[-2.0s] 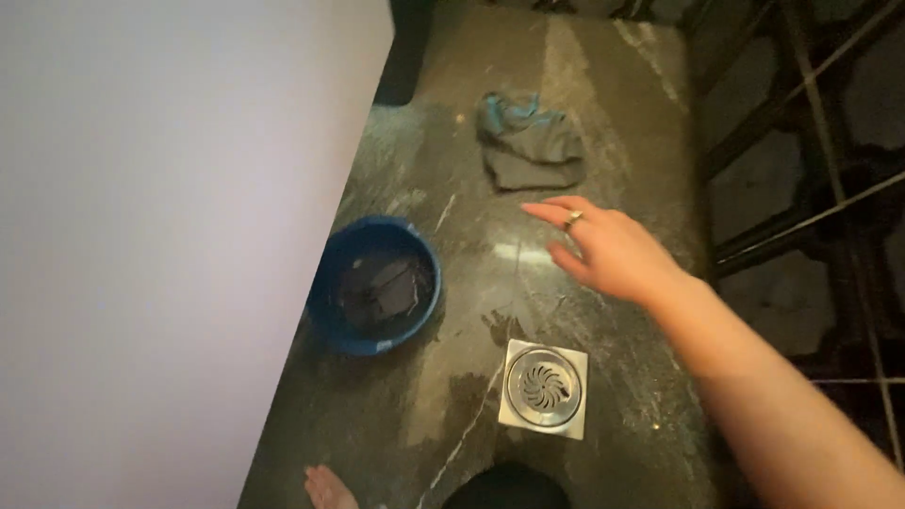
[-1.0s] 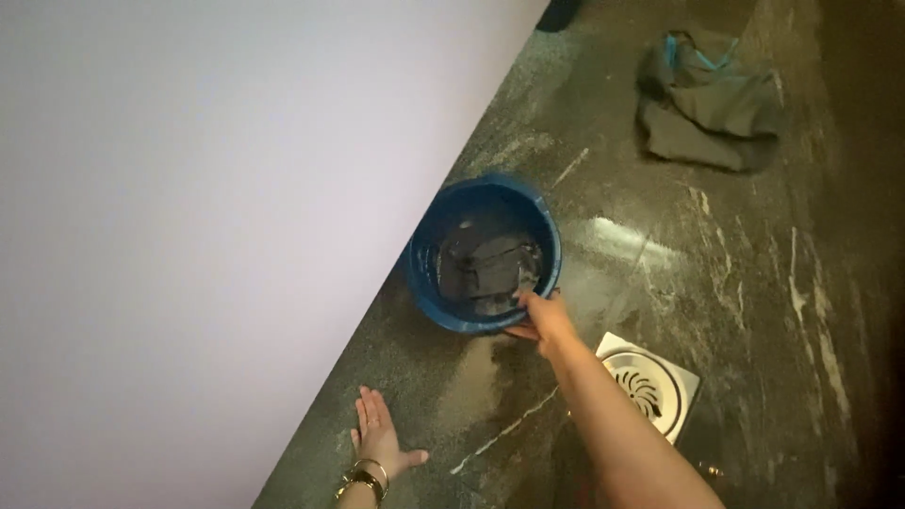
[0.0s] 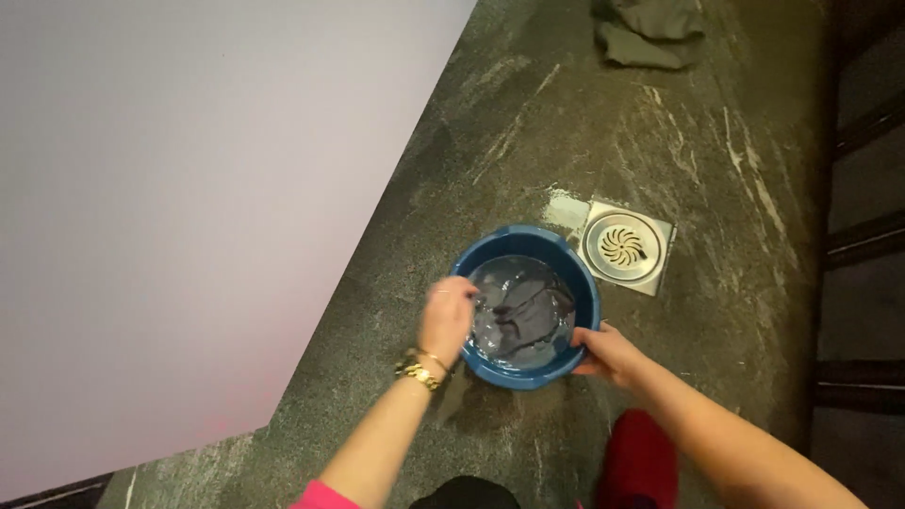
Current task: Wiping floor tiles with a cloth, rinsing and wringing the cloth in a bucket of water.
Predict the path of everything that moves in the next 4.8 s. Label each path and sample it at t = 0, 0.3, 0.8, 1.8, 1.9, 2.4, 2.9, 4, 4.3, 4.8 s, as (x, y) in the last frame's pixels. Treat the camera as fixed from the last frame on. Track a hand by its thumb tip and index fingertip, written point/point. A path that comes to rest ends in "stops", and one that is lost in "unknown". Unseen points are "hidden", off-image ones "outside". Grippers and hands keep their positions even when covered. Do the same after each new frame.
dark purple-grey cloth: (527, 314) (533, 307) (532, 314) (514, 317) (516, 313) (517, 323) (532, 298) (522, 312) (518, 315) (505, 314)
left hand: (461, 302)/(476, 293) (506, 357)/(539, 325) (528, 298)/(524, 292) (493, 348)/(482, 296) (501, 339)/(481, 287) (496, 352)/(509, 306) (505, 299)/(502, 278) (495, 341)/(511, 301) (495, 341)/(491, 321) (473, 323)/(495, 295)
right hand: (564, 340)/(573, 332) (577, 328)/(607, 313) (579, 303)/(568, 285) (517, 334)/(528, 320) (530, 312)/(541, 302) (541, 350)/(534, 328) (553, 297)/(571, 280) (524, 345)/(511, 332) (520, 348)/(516, 335) (517, 331)/(521, 326)

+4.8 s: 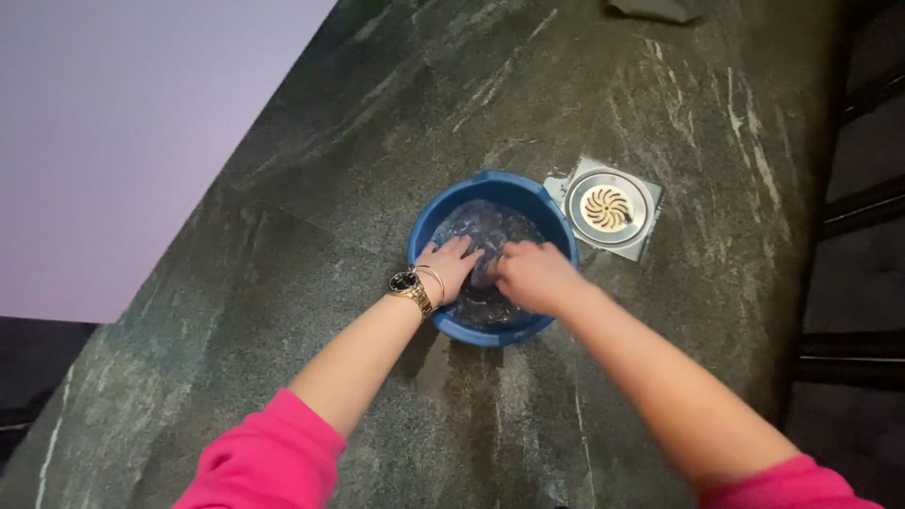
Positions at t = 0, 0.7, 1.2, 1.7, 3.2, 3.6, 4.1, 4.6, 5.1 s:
dark purple-grey cloth: (488, 269) (527, 238) (528, 237) (497, 270) (508, 244) (505, 249) (505, 242) (511, 234) (529, 250)
left hand: (454, 279)/(479, 252) (494, 306)/(499, 226) (473, 263)/(468, 243) (474, 267)/(473, 248) (512, 204)/(505, 200) (524, 206)/(523, 201) (522, 228)/(509, 218) (525, 213)/(513, 211) (571, 235)/(557, 232)
right hand: (499, 283)/(504, 280) (559, 178)/(538, 193) (577, 190)/(565, 188) (514, 299)/(517, 291) (547, 227)/(505, 236) (491, 261)/(478, 251) (469, 278)/(501, 264) (490, 271)/(519, 254) (530, 286)/(490, 267)

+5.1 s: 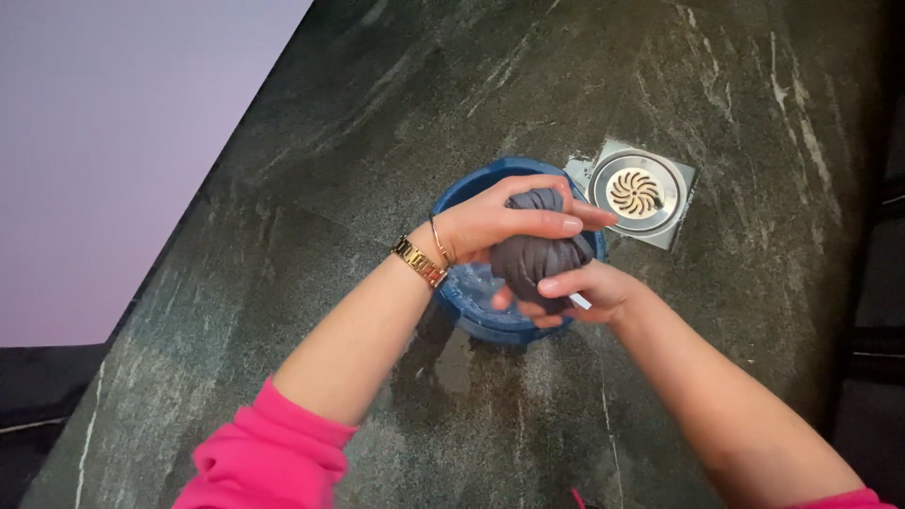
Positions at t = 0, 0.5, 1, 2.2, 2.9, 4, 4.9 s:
dark purple-grey cloth: (539, 252) (524, 247) (528, 238) (524, 237) (509, 229) outside (556, 210)
left hand: (582, 236)/(568, 233) (574, 229)/(564, 230) (548, 182)/(543, 218) (527, 181)/(545, 223) (484, 118)/(527, 112) (598, 299)/(558, 168) (515, 136)/(558, 145)
right hand: (540, 289)/(499, 268) (497, 298)/(508, 293) (501, 243)/(510, 252) (483, 263)/(524, 240) (532, 248)/(548, 209) unknown

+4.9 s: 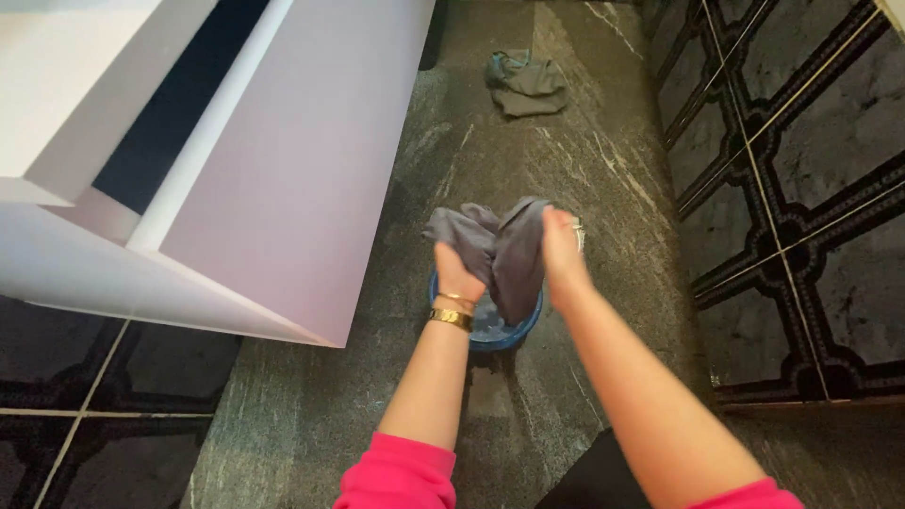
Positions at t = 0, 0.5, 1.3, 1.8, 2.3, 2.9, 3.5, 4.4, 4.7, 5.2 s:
dark purple-grey cloth: (498, 252) (483, 244) (516, 242) (512, 253) (514, 237) (531, 228) (554, 245) (698, 244) (667, 251) (582, 308)
left hand: (465, 220)/(488, 219) (470, 235)/(487, 247) (472, 281)/(466, 268) (464, 267)/(457, 258) (449, 265)/(442, 240) (446, 265)/(452, 258) (423, 232)/(403, 216) (612, 217)/(636, 232) (610, 210)/(597, 226) (567, 241)/(552, 244)
right hand: (549, 212)/(539, 219) (503, 238)/(505, 254) (528, 201)/(547, 195) (531, 216)/(545, 205) (551, 198)/(553, 179) (577, 182)/(577, 168) (636, 203)/(657, 191) (792, 174)/(738, 177) (758, 199)/(750, 210) (584, 303)/(575, 293)

